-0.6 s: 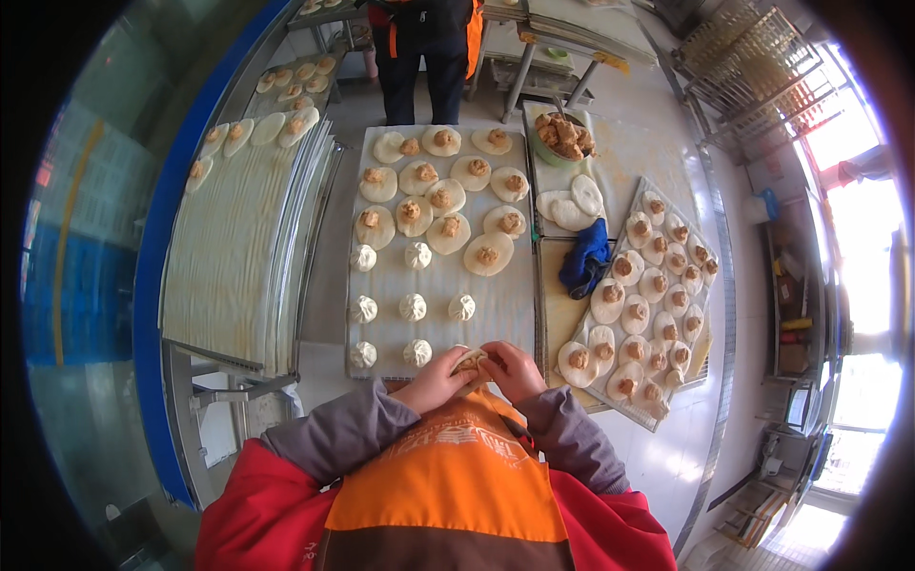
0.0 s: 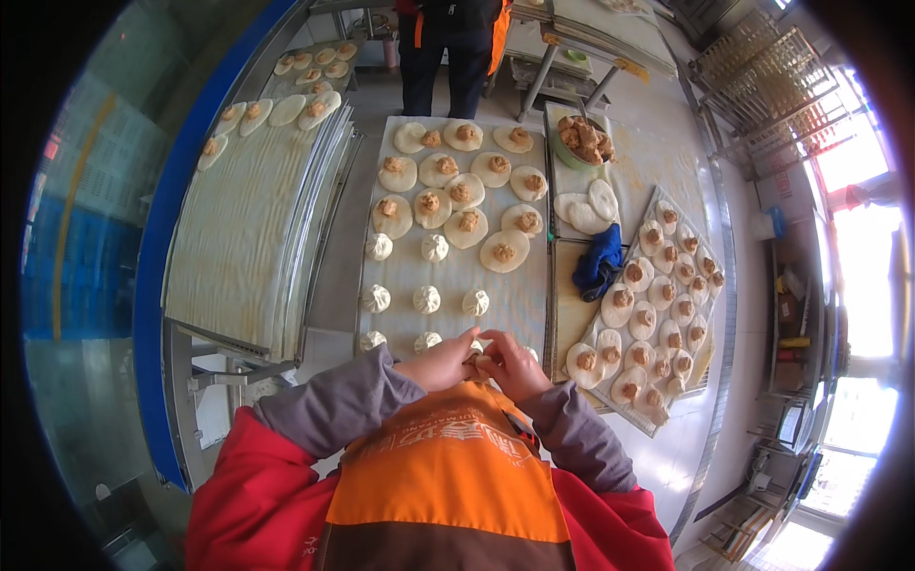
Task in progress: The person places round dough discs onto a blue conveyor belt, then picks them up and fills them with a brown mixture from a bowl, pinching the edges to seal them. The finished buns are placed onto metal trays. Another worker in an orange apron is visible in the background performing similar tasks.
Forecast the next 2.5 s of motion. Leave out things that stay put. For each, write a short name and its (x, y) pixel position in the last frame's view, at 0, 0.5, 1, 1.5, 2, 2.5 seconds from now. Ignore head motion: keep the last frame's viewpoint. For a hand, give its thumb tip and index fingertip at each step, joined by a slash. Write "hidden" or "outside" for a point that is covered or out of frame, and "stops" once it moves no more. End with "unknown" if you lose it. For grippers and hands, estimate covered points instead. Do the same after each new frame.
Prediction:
left hand: (479, 369)/(483, 345) (468, 371)/(472, 373) (472, 374)/(479, 363) (465, 358)/(478, 348) (469, 359)/(479, 348) (451, 330)/(475, 344)
right hand: (486, 361)/(488, 355) (483, 369)/(482, 361) (481, 365)/(480, 357) (474, 360)/(474, 350) (469, 361)/(468, 352) (473, 354)/(473, 344)

